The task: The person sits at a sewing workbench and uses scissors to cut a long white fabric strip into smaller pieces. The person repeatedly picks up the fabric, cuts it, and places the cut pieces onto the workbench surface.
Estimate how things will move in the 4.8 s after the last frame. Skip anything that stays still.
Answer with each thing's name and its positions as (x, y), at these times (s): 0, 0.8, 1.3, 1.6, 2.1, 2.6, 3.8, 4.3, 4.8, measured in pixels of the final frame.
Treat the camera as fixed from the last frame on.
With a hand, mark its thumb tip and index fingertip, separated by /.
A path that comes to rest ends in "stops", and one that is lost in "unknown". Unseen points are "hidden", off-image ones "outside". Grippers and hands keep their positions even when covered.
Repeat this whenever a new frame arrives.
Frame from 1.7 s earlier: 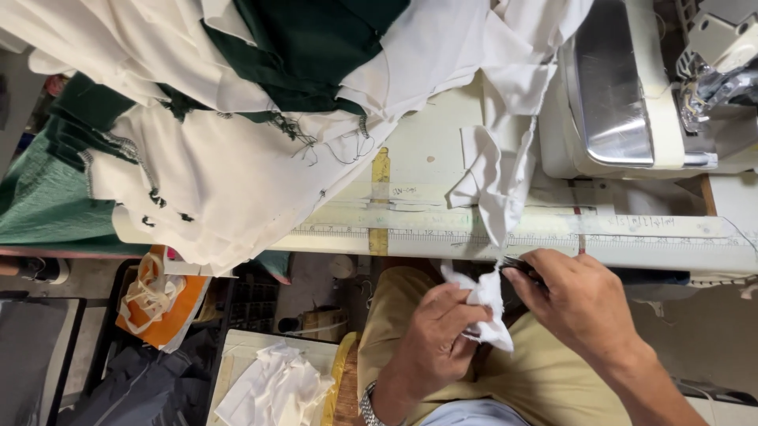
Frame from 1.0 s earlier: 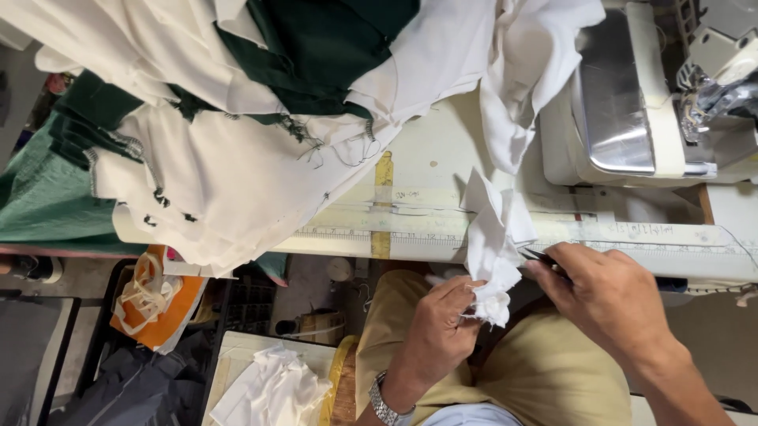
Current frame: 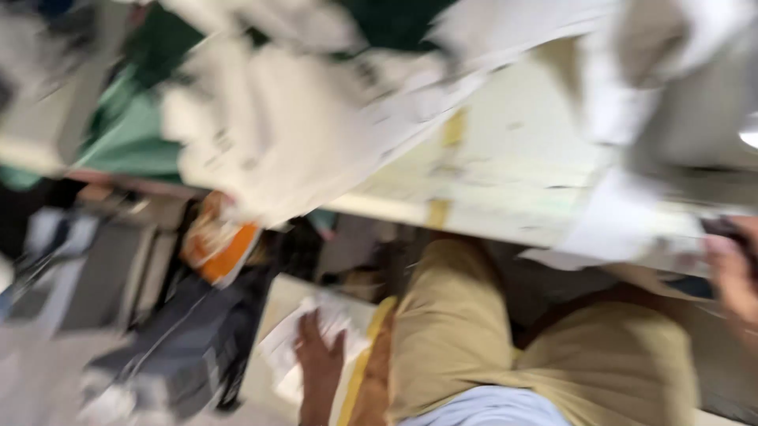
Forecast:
black thread snips: (725, 227) (701, 285) (555, 305) (608, 292) (507, 363) (465, 374) (481, 301) (619, 151) (498, 247)
long chained white fabric strip: (616, 178) (572, 155) (573, 171) (575, 189) (477, 334) (467, 328) (464, 333) (517, 195) (562, 122)
bunch of cut white fabric pieces: hidden hidden (510, 321) (515, 316) (416, 389) (420, 401) (399, 336) (371, 275) (438, 278)
left hand: (339, 331)/(315, 307) (530, 276)/(525, 276) (521, 309)/(516, 274) (507, 329)/(510, 306) (413, 406)/(401, 352) (428, 419)/(425, 397) (380, 345)/(395, 326) (374, 275)/(372, 260) (438, 274)/(436, 256)
right hand: (718, 248)/(722, 242) (687, 291)/(704, 263) (537, 312)/(547, 294) (598, 308)/(608, 296) (500, 380)/(512, 366) (458, 390)/(463, 369) (465, 318)/(471, 293) (581, 168)/(600, 128) (501, 267)/(507, 239)

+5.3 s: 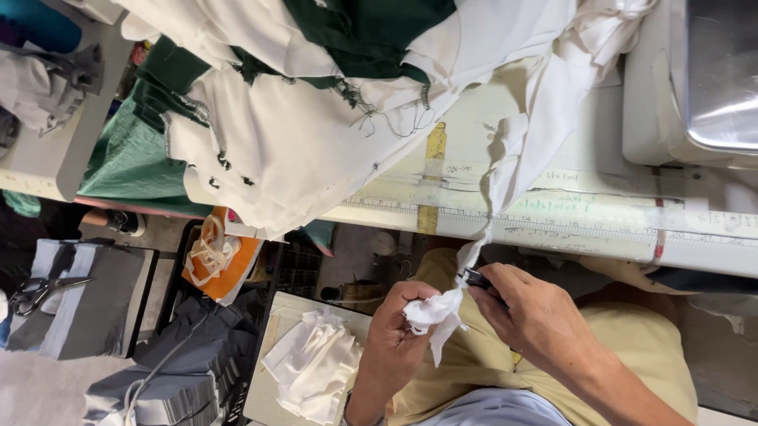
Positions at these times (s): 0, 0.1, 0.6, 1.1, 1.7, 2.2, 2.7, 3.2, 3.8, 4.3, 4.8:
black thread snips: (478, 280) (482, 282) (520, 253) (533, 200) (560, 231) (601, 226) (643, 221) (686, 216) (686, 210) (677, 222) (532, 294)
long chained white fabric strip: (527, 154) (524, 155) (523, 148) (530, 139) (513, 171) (549, 117) (600, 42) outside outside (553, 72) (489, 177)
bunch of cut white fabric pieces: (436, 317) (438, 318) (468, 291) (474, 297) (527, 260) (420, 303) (307, 364) hidden hidden hidden (312, 360)
left hand: (438, 320)/(435, 292) (446, 319)/(440, 285) (469, 299)/(475, 276) (468, 307)/(481, 287) (525, 268)/(528, 248) (403, 329)/(385, 303) (339, 355)/(318, 333) (519, 210)/(513, 179) outside (373, 204)/(367, 182) (429, 315)/(427, 306)
right hand: (477, 296)/(493, 287) (474, 297)/(489, 287) (521, 264)/(537, 256) (542, 218)/(534, 192) (547, 239)/(548, 218) unknown

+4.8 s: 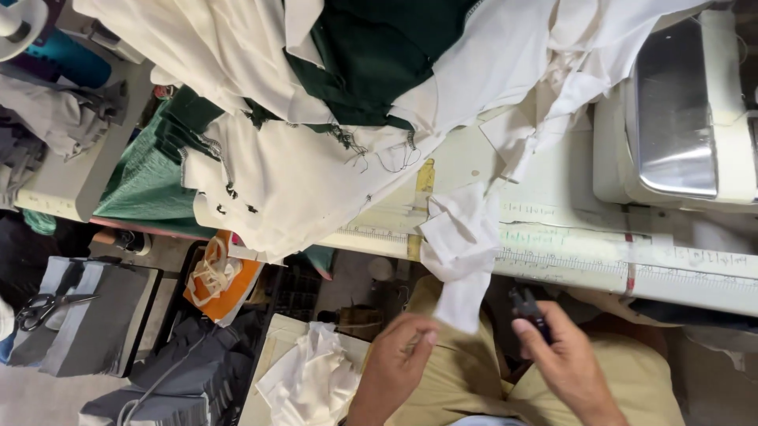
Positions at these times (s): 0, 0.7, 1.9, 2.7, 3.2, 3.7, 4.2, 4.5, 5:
black thread snips: (529, 312) (596, 326) (431, 328) (469, 345) (478, 356) (472, 352) (485, 336) (501, 336) (512, 300)
long chained white fabric strip: (486, 201) (498, 229) (508, 248) (514, 255) (510, 258) (513, 254) (520, 251) (521, 230) (534, 185)
bunch of cut white fabric pieces: hidden hidden hidden (444, 353) (442, 358) (448, 334) (455, 357) (469, 318) (487, 335)
left hand: (430, 330)/(428, 322) (425, 348)/(431, 340) (381, 308)/(368, 289) (447, 353)/(445, 349) (441, 360)/(439, 353) (449, 353)/(456, 335) (452, 366)/(455, 343) (455, 339)/(461, 318) (482, 339)/(479, 296)
right hand: (520, 327)/(520, 319) (589, 336)/(581, 326) (436, 331)/(435, 321) (471, 356)/(480, 348) (472, 364)/(482, 356) (476, 358)/(482, 360) (476, 344)/(485, 333) (500, 341)/(511, 340) (506, 309)/(515, 294)

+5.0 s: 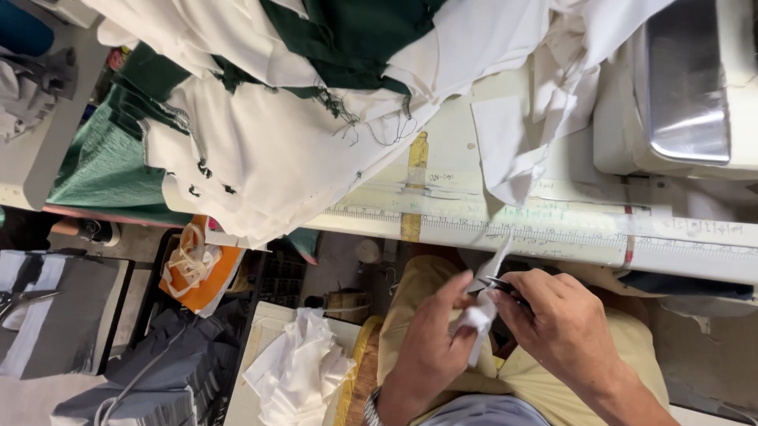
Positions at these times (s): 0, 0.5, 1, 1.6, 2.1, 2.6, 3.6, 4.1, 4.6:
black thread snips: (502, 286) (547, 238) (646, 250) (509, 271) (543, 245) (535, 271) (557, 217) (545, 379) (530, 260)
long chained white fabric strip: (521, 166) (533, 138) (541, 139) (537, 151) (530, 143) (539, 151) (556, 102) (540, 180) (542, 137)
bunch of cut white fabric pieces: (476, 322) (502, 284) (492, 293) (468, 306) (490, 295) (486, 302) outside outside outside
left hand: (470, 326)/(467, 283) (493, 301)/(507, 274) (481, 315)/(484, 297) (472, 324)/(460, 264) (481, 308)/(496, 283) (465, 336)/(498, 305) outside (502, 271)/(525, 273) (498, 275)/(497, 259)
right hand: (496, 296)/(506, 280) (540, 248)/(556, 240) (625, 256)/(633, 249) (501, 281)/(512, 267) (537, 256)/(561, 254) (529, 286)/(547, 274) (548, 225)/(564, 226) (526, 387)/(530, 374) (536, 283)/(542, 254)

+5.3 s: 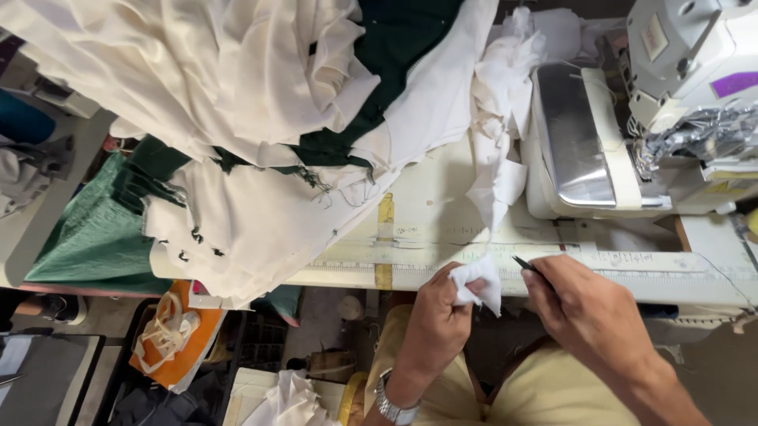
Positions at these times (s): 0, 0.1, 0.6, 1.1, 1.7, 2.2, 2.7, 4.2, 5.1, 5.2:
black thread snips: (527, 267) (517, 273) (508, 294) (506, 292) (531, 282) (498, 315) (515, 299) (508, 319) (547, 271) (553, 258)
long chained white fabric strip: (497, 160) (495, 171) (492, 174) (497, 174) (489, 167) (490, 190) (497, 188) (502, 200) (510, 194) (511, 193)
bunch of cut white fabric pieces: (477, 284) (477, 300) (491, 285) (478, 339) (476, 316) (480, 304) (486, 329) (487, 325) (502, 311) (496, 313)
left hand: (474, 295)/(487, 281) (470, 313)/(484, 302) (487, 301)/(493, 269) (462, 350)/(476, 322) (480, 328)/(479, 300) (487, 318)/(481, 283) (483, 341)/(484, 306) (494, 332)/(491, 286) (504, 320)/(511, 292) (501, 323)/(508, 297)
right hand: (522, 281)/(529, 273) (515, 282)/(526, 275) (511, 305)/(520, 300) (501, 304)/(510, 289) (526, 296)/(539, 293) (497, 324)/(506, 313) (504, 307)/(515, 296) (504, 325)/(512, 311) (539, 280)/(548, 279) (542, 265)/(559, 265)

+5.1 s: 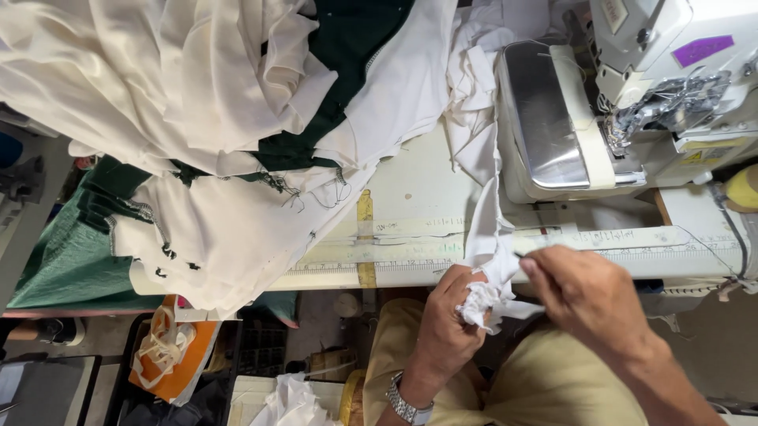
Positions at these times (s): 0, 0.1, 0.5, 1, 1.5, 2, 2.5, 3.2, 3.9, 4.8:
black thread snips: (526, 258) (532, 244) (516, 233) (532, 224) (535, 226) (596, 283) (467, 300) (482, 223) (502, 297) (476, 242)
long chained white fabric strip: (483, 183) (485, 182) (486, 163) (486, 163) (486, 163) (469, 184) (458, 183) (457, 150) (440, 182) (454, 153)
bunch of cut white fabric pieces: (483, 302) (478, 304) (491, 315) (227, 35) (245, 77) stops
bunch of cut white fabric pieces: hidden hidden hidden hidden hidden hidden (457, 334) (457, 270) (374, 350) (441, 287)
left hand: (488, 310)/(492, 282) (484, 313)/(490, 287) (478, 319)/(479, 292) outside (450, 171)/(434, 137) (440, 307)/(444, 304) (453, 336)/(451, 322) (459, 275)/(455, 251) (381, 365)/(368, 339) (436, 296)/(435, 268)
right hand: (518, 268)/(527, 265) (521, 252)/(538, 251) (514, 241)/(525, 239) (517, 231)/(528, 221) (527, 234)/(527, 227) (582, 288)/(579, 270) (469, 315)/(474, 296) (470, 230)/(485, 223) (488, 306)/(500, 291) (468, 250)/(486, 246)

